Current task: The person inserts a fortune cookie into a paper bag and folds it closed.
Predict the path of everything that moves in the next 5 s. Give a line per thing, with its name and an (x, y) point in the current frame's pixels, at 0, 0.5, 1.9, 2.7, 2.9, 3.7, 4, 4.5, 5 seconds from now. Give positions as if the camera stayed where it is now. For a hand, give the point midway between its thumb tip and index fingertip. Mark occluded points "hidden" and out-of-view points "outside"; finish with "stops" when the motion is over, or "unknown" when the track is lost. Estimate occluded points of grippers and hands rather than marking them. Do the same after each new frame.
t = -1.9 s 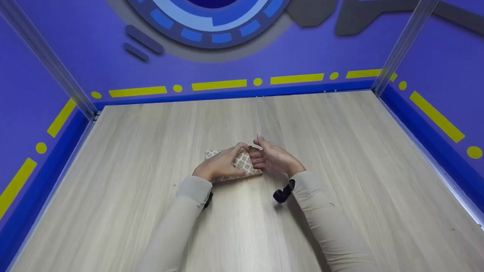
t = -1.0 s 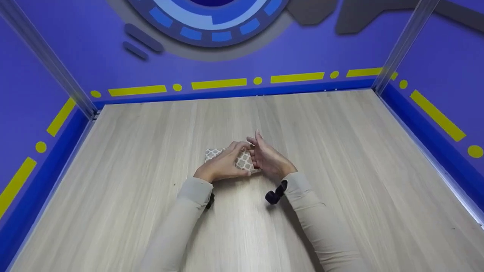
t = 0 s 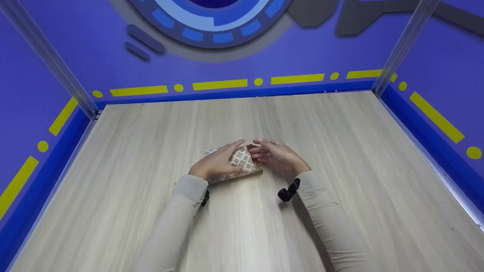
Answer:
patterned paper bag: (234, 164) (234, 166) (238, 159) (245, 155) (247, 155) stops
left hand: (248, 157) (244, 160) (244, 148) (239, 137) (241, 138) (242, 142) (241, 143) (239, 144) (237, 144)
right hand: (259, 145) (267, 145) (263, 146) (264, 137) stops

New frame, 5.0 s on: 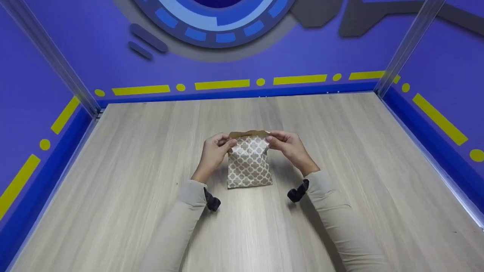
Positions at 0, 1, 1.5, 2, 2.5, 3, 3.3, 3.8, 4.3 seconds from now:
patterned paper bag: (249, 159) (250, 165) (251, 168) (251, 169) (250, 170) (255, 171) stops
left hand: (239, 144) (241, 146) (242, 150) (241, 152) (242, 153) (245, 154) stops
right hand: (269, 140) (268, 143) (268, 146) (269, 148) (269, 150) (268, 148) (269, 148) (268, 149) (260, 151)

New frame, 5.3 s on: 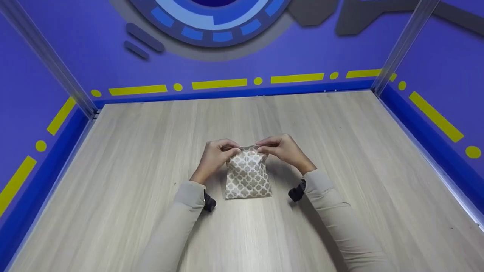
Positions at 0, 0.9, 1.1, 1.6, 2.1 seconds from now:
patterned paper bag: (248, 172) (252, 170) (251, 170) (254, 168) (256, 164)
right hand: (260, 150) (267, 148) (268, 148) (272, 146) (273, 142)

